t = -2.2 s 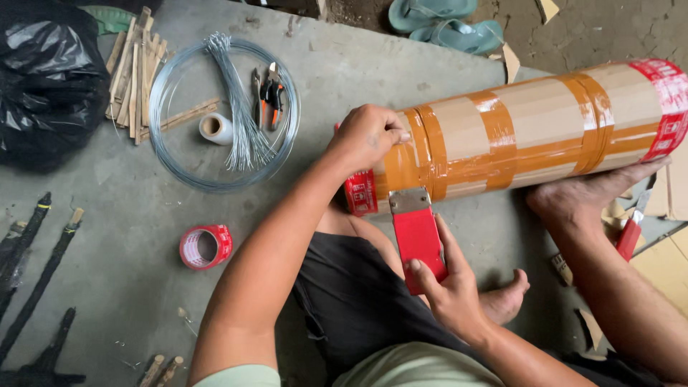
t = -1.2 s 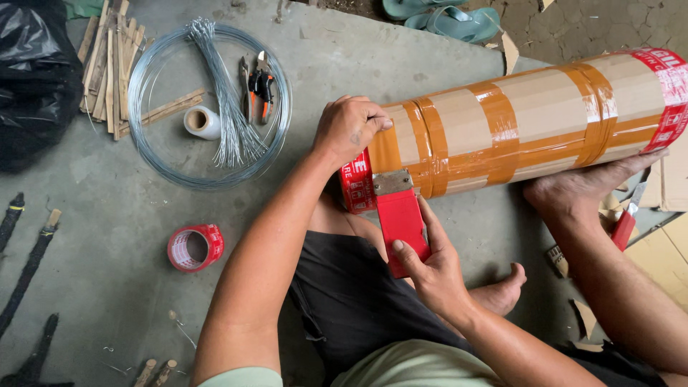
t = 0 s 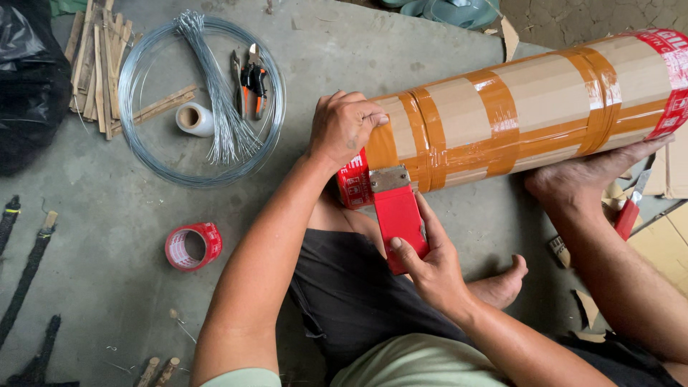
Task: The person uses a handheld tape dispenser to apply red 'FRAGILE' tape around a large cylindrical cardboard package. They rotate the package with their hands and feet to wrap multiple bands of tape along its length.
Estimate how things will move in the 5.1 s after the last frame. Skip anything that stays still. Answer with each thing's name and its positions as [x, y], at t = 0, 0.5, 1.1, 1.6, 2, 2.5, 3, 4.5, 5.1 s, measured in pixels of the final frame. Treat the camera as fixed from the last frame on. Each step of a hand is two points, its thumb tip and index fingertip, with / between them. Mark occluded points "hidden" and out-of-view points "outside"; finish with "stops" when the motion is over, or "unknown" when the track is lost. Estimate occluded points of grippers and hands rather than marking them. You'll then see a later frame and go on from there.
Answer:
cylindrical cardboard package: [511, 118] [511, 116] [484, 112] [501, 131] [494, 126] [508, 121] [508, 109] [466, 82] [482, 86]
red tape dispenser: [398, 219] [401, 226] [406, 254] [399, 252] [402, 263] [398, 235] [389, 222] [406, 233] [388, 195]
left hand: [384, 118]/[381, 118] [375, 116]/[358, 88] [373, 182]/[387, 146] [370, 165]/[384, 128] [369, 164]/[381, 126] [361, 146]/[367, 106] [312, 131]/[345, 135] [319, 134]/[301, 118] [300, 109]/[294, 100]
right hand: [394, 240]/[416, 192] [398, 248]/[418, 201] [410, 276]/[422, 229] [402, 277]/[414, 234] [407, 290]/[421, 244] [402, 260]/[416, 219] [390, 243]/[405, 195] [411, 256]/[419, 211] [393, 215]/[405, 174]

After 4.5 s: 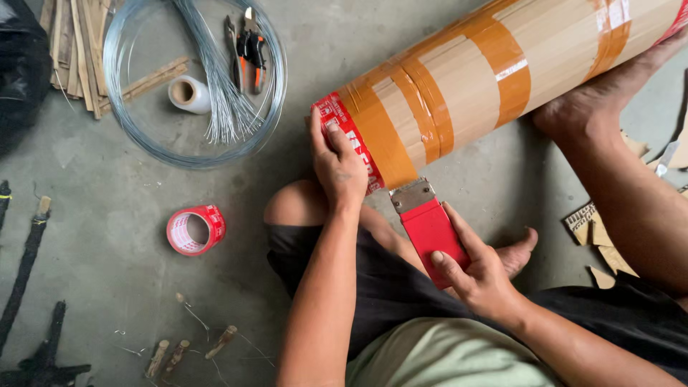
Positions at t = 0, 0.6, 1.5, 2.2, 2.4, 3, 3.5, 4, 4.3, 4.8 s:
cylindrical cardboard package: [505, 70] [525, 80] outside outside outside outside outside outside outside outside
red tape dispenser: [429, 233] [410, 193] [406, 128] [363, 111] [327, 115] [277, 62] [373, 158] [373, 161] [370, 152] [343, 103]
left hand: [335, 128]/[314, 110] [314, 100]/[305, 90] [319, 8]/[297, 2] [268, 86]/[320, 87] [264, 84]/[311, 78] [245, 66]/[237, 52] [249, 48]/[235, 42] [238, 25]/[222, 17] [243, 26]/[228, 19] [281, 24]/outside
right hand: [435, 258]/[443, 210] [416, 214]/[428, 170] [407, 150]/[420, 103] [371, 125]/[381, 70] [322, 112]/[335, 60] [274, 49]/[283, 41] [376, 168]/[380, 120] [379, 176]/[387, 131] [375, 169]/[383, 124] [353, 119]/[352, 67]

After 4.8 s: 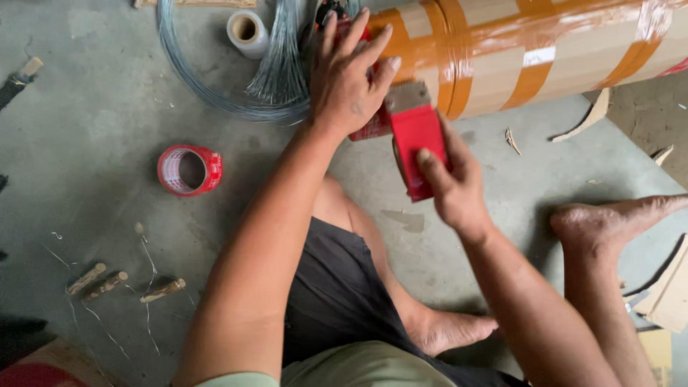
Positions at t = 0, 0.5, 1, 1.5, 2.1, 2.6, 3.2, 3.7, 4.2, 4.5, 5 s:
cylindrical cardboard package: [521, 52] [501, 48] [524, 69] [546, 84] [551, 97] [551, 97] [551, 97] [542, 107] [534, 112] [528, 114] [512, 109]
red tape dispenser: [417, 140] [398, 144] [414, 174] [521, 254] [653, 258] [558, 305] [539, 281] [581, 194] [562, 195] [573, 200] [504, 207]
left hand: [394, 59]/[387, 32] [392, 18]/[385, 25] [387, 45]/[379, 36] [417, 175]/[445, 120] [420, 264]/[427, 259] [417, 263]/[427, 232] [400, 176]/[406, 175] [399, 104]/[396, 100] [384, 96]/[381, 55] [360, 201]/[400, 134] [373, 185]/[416, 108]
right hand: [423, 154]/[436, 115] [422, 172]/[439, 137] [424, 188]/[435, 164] [500, 243]/[500, 230] [629, 280]/[634, 243] [457, 349]/[473, 315] [417, 306]/[446, 247] [405, 222]/[433, 176] [405, 223]/[431, 178] [411, 219]/[433, 175] [411, 252]/[434, 212]

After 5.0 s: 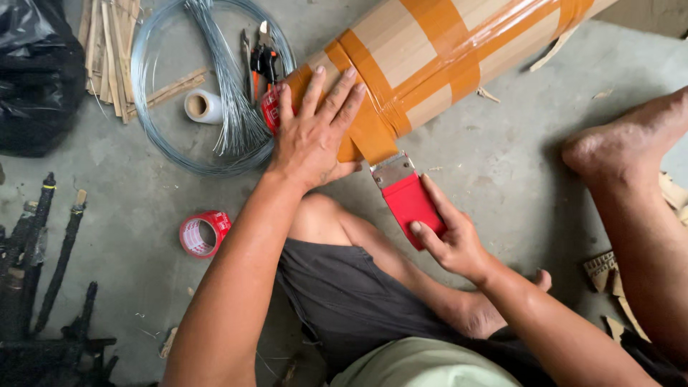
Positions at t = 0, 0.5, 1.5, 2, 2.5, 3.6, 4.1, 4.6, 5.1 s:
cylindrical cardboard package: [441, 54] [490, 29] [531, 126] [564, 121] [543, 133] [557, 124] [539, 72] [543, 82] [561, 74]
red tape dispenser: [409, 202] [407, 192] [429, 240] [429, 240] [449, 236] [458, 247] [415, 125] [446, 211] [433, 216]
left hand: [358, 172]/[359, 86] [344, 159]/[303, 99] [309, 134]/[354, 145] [390, 171]/[380, 140] [413, 216]/[412, 138] [413, 204]/[410, 115] [406, 168]/[385, 80] [411, 164]/[382, 81] [315, 88]/[351, 89]
right hand: [413, 224]/[426, 176] [407, 200]/[413, 160] outside [517, 215]/[537, 159] [473, 214]/[473, 170] [463, 265]/[484, 220] [433, 99]/[448, 64] [448, 228]/[475, 184] [437, 229]/[455, 188]

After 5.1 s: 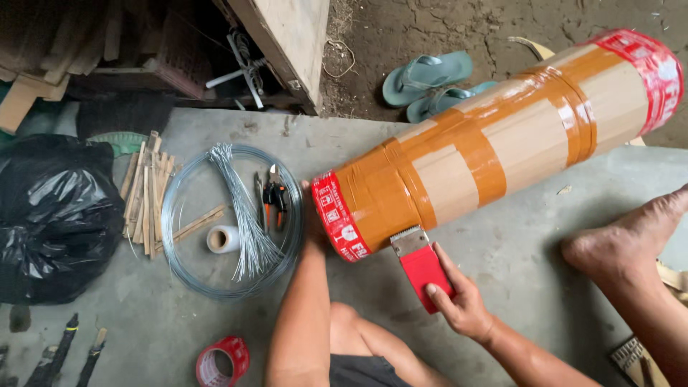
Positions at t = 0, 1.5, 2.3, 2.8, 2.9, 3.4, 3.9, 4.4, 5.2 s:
cylindrical cardboard package: [495, 145] [402, 114] [419, 103] [417, 114] [443, 130] [503, 201] [511, 195] [498, 190] [491, 197]
red tape dispenser: [423, 270] [322, 213] [371, 240] [371, 240] [371, 240] [371, 240] [428, 280] [455, 363] outside
left hand: [304, 177]/[334, 174] [291, 187]/[280, 180] [286, 194]/[267, 180] [255, 218]/[262, 193] [270, 212]/[287, 196] [336, 223]/[330, 209] [413, 299]/[373, 220] [417, 292]/[372, 217] [409, 297]/[422, 237]
right hand: [430, 286]/[438, 246] [340, 182]/[341, 160] [439, 207]/[436, 176] outside/[559, 24] [592, 11]/[583, 39] [615, 113]/outside [433, 251]/[434, 221] [454, 382]/[468, 317] [452, 336]/[457, 316]

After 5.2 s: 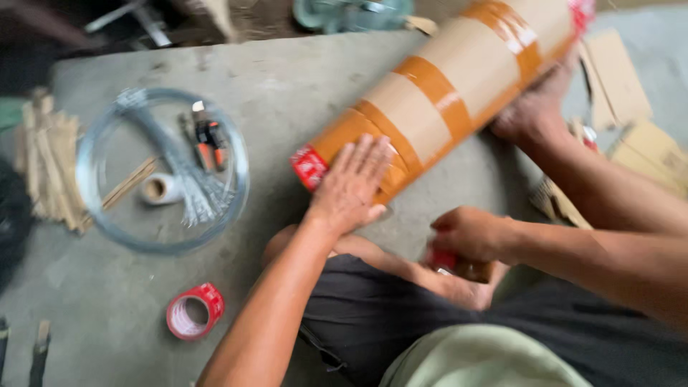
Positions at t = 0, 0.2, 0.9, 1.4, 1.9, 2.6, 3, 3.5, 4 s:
cylindrical cardboard package: [446, 95] [440, 88] [443, 86] [427, 95] [394, 135] [358, 147] [341, 162] [377, 137] [377, 137]
red tape dispenser: [457, 258] [476, 225] [537, 208] [600, 116] outside [594, 57] [651, 90] [601, 181] [619, 184]
left hand: [382, 210]/[387, 149] [379, 197]/[402, 164] [345, 118]/[303, 107] [463, 105]/[424, 49] [275, 197]/[248, 194] [222, 161]/[217, 159] [224, 164]/[206, 172] [499, 183]/[494, 141] [526, 177]/[521, 171]
right hand: [428, 229]/[426, 215] [479, 197]/[466, 195] [569, 213]/[525, 188] [543, 48]/[496, 34] [552, 13]/[555, 19] [521, 101]/[518, 112] [601, 123]/[635, 86] [565, 255]/[566, 228] [563, 267]/[581, 223]

